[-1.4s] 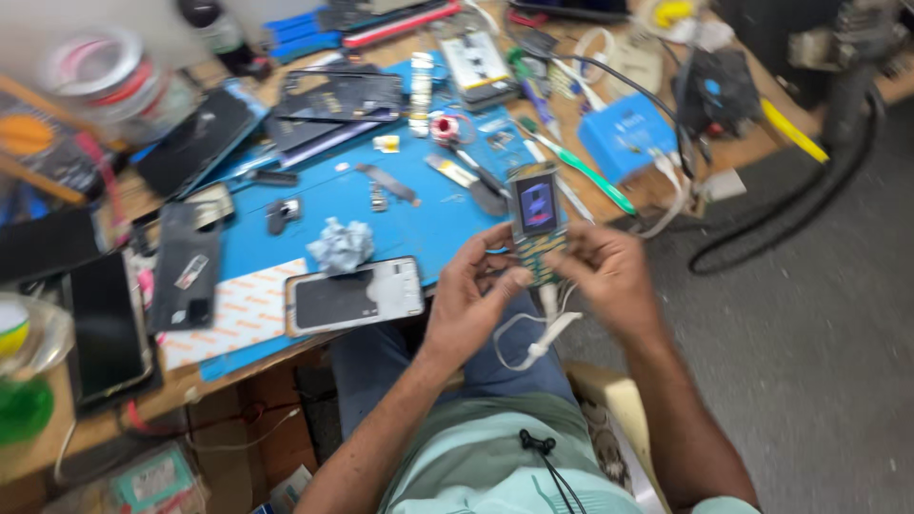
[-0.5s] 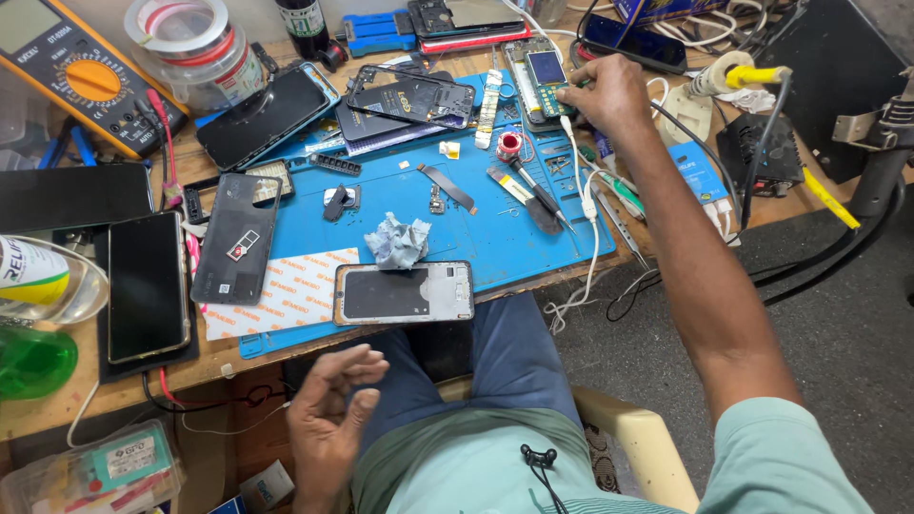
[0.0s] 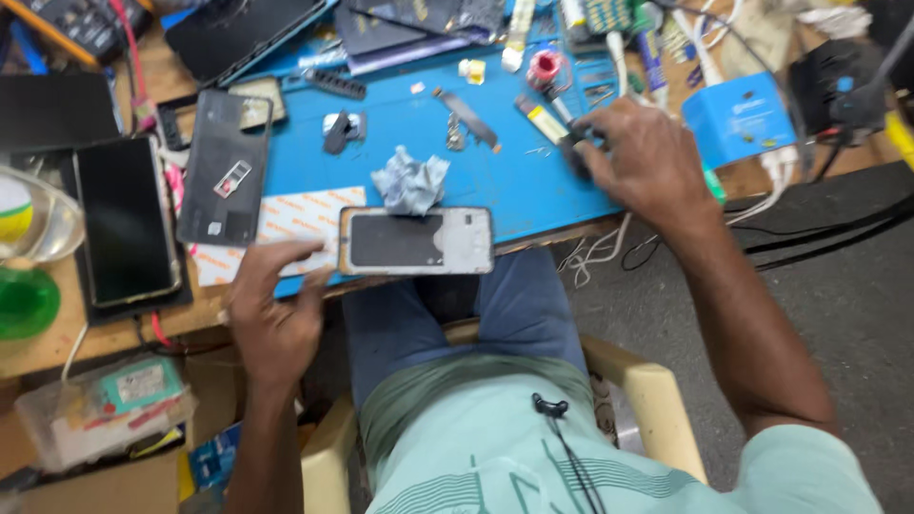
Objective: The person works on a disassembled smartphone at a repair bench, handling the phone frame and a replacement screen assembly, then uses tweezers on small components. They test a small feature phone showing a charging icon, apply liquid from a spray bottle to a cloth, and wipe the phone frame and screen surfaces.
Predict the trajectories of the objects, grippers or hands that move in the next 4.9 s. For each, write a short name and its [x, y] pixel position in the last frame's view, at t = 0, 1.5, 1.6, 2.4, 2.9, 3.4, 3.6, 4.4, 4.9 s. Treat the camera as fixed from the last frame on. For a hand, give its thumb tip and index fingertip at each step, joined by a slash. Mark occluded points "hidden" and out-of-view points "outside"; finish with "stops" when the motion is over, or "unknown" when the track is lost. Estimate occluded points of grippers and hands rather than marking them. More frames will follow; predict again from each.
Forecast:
metal tweezers: hidden [763, 238] [715, 259] [570, 216] [568, 250] [576, 212] [577, 218] [579, 207] [574, 209]
left hand: [325, 261]/[312, 240] [459, 325]/[473, 298] [535, 350]/[544, 305] [446, 287]/[439, 229] [467, 253]/[465, 253] [439, 287]/[425, 246] [452, 273]/[455, 224] stops
right hand: [587, 152]/[590, 124] [728, 269]/[734, 240] [689, 301]/[695, 267] [521, 214]/[522, 197] [520, 256]/[520, 247] [532, 201]/[532, 194] [525, 205]/[525, 200] [524, 202]/[524, 190] [517, 204]/[517, 193]

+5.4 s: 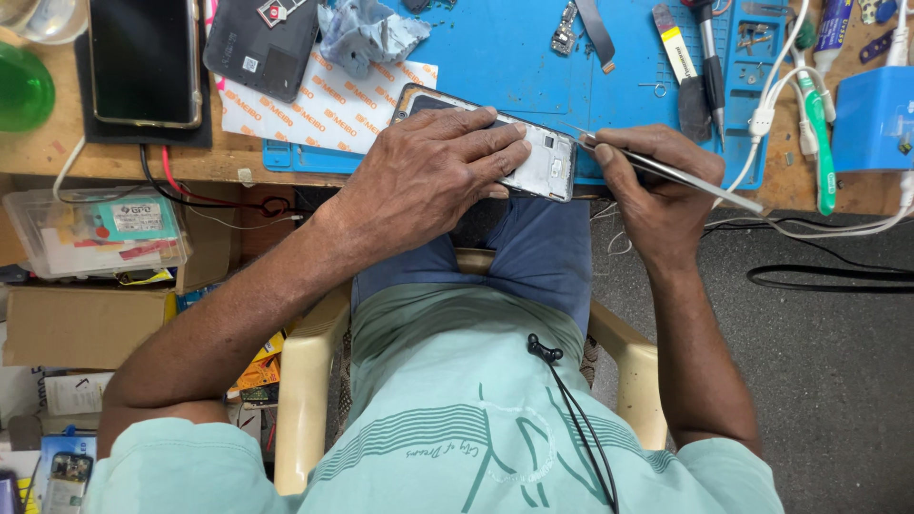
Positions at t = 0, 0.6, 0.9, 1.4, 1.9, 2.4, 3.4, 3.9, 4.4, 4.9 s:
metal tweezers: [674, 173] [678, 170] [655, 148] [628, 149] [653, 140] [658, 157] [612, 136] [617, 140] [626, 134] [609, 129]
right hand: [602, 145]/[604, 133] [602, 143]/[604, 129] [579, 132]/[581, 118] [558, 132]/[561, 116] [568, 125]/[569, 112] [590, 137]/[590, 124] [536, 123]/[537, 101] [546, 122]/[545, 108] [549, 116]/[546, 103] [533, 115]/[529, 100]

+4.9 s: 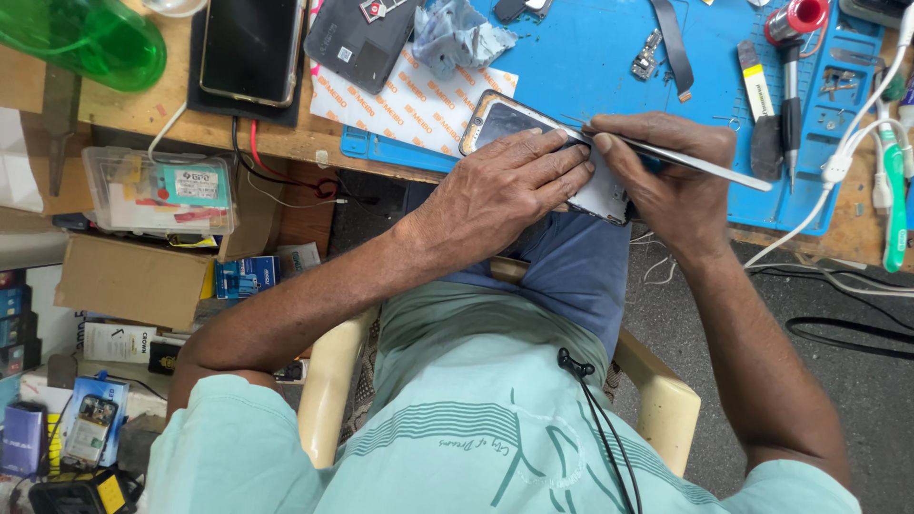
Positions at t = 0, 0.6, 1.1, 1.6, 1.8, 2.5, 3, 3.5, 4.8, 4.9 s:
metal tweezers: [676, 157] [644, 138] [670, 157] [686, 154] [687, 175] [654, 214] [657, 213] [644, 201] [639, 169] [628, 165]
left hand: [553, 196]/[586, 165] [553, 193]/[584, 161] [554, 192]/[585, 163] [552, 194]/[584, 164] [545, 200]/[579, 173] [535, 200]/[570, 175] [540, 199]/[570, 173] [541, 196]/[571, 171] stops
right hand: [599, 134]/[598, 119] [577, 124]/[573, 111] [592, 133]/[589, 120] [605, 136]/[605, 127] [609, 152]/[606, 134] [610, 189]/[604, 165] [606, 182]/[600, 156] [598, 173]/[593, 144] [581, 147]/[575, 115] [579, 146]/[572, 115]

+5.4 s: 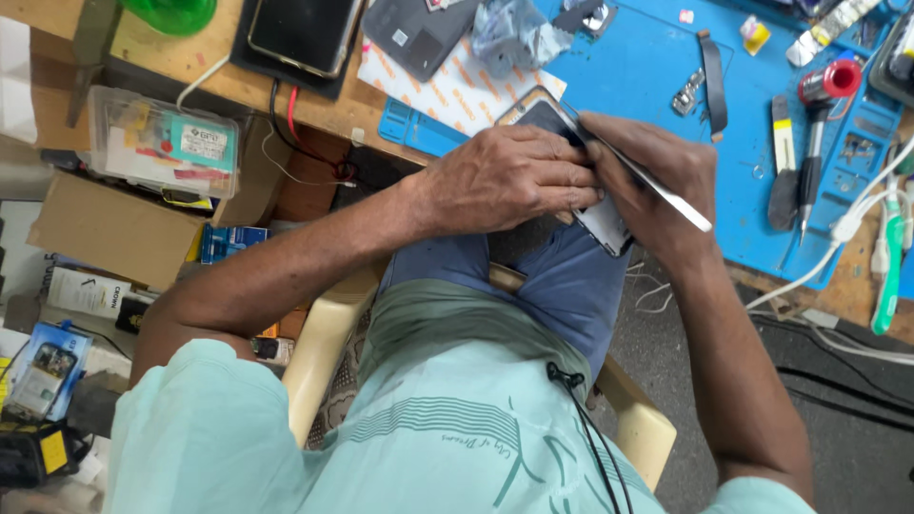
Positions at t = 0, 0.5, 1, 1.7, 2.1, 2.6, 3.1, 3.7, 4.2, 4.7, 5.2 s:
smartphone frame: [566, 171] [565, 172] [565, 172] [566, 171] [566, 171] [564, 171] [563, 172] [575, 176] [574, 177] [583, 176] [547, 167]
metal tweezers: [643, 174] [641, 167] [644, 160] [641, 156] [627, 155] [625, 150] [624, 157] [726, 285] [700, 285] [758, 211] [747, 202]
crumpled blue-grey cloth: [518, 36] [518, 36] [518, 36] [518, 36] [518, 36] [518, 36] [518, 36] hidden hidden hidden [539, 48]
left hand: [564, 205]/[595, 193] [565, 212]/[594, 190] [567, 224]/[594, 192] [566, 220]/[595, 192] [566, 216]/[595, 192] [565, 218]/[594, 191] [563, 216]/[589, 194] [558, 207]/[590, 192] [557, 207]/[591, 194] [560, 205]/[593, 186] [531, 43]/[552, 23]
right hand: [595, 150]/[592, 120] [589, 138]/[585, 109] [592, 131]/[590, 108] [587, 130]/[583, 104] [580, 129]/[576, 102] [577, 127]/[574, 102] [583, 127]/[577, 109] [671, 237]/[668, 214] [653, 241]/[657, 224] [725, 206]/[731, 228] [626, 117]/[654, 79]

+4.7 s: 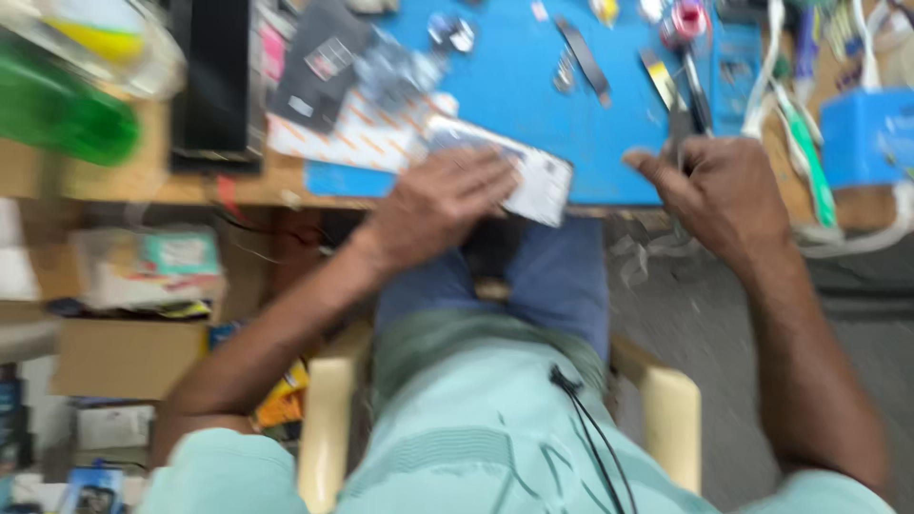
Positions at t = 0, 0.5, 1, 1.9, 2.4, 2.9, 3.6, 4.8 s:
smartphone frame: [496, 168] [455, 173] stops
metal tweezers: [676, 150] [642, 140] [586, 122] stops
crumpled blue-grey cloth: hidden [423, 73] outside outside outside outside outside outside
left hand: [495, 200]/[517, 175] [421, 73]/[431, 52] outside outside outside outside outside outside
right hand: [646, 155]/[663, 173] [519, 107]/[529, 68] outside outside outside outside outside outside

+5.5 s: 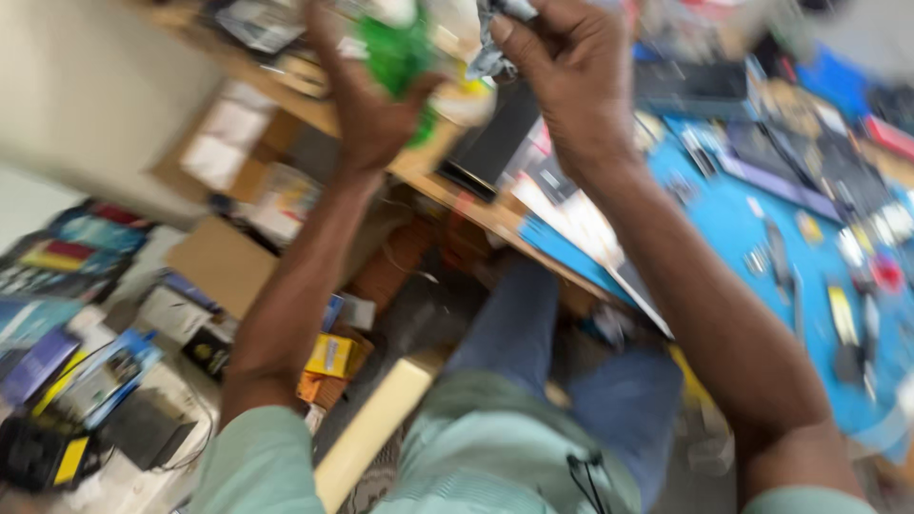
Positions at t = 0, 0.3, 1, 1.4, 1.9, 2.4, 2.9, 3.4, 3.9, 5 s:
smartphone frame: [640, 296] [678, 288] [679, 290] [678, 288] [678, 288] [678, 286] [675, 289] [672, 289] [677, 288] [689, 294]
crumpled blue-grey cloth: [497, 39] [789, 266] [686, 288] [722, 330] [705, 291] [651, 240] [677, 261] [682, 282] [700, 308] [701, 314]
left hand: [461, 84]/outside [621, 359]/[663, 325] [648, 342]/[688, 336] stops
right hand: [510, 32]/[511, 27] [784, 268]/[790, 251] [697, 290]/[696, 283] [725, 335]/[730, 332] [688, 285]/[699, 286] [657, 250]/[671, 254] [659, 254]/[673, 253] [691, 292]/[702, 291] [706, 317]/[713, 310] [700, 311]/[709, 306]

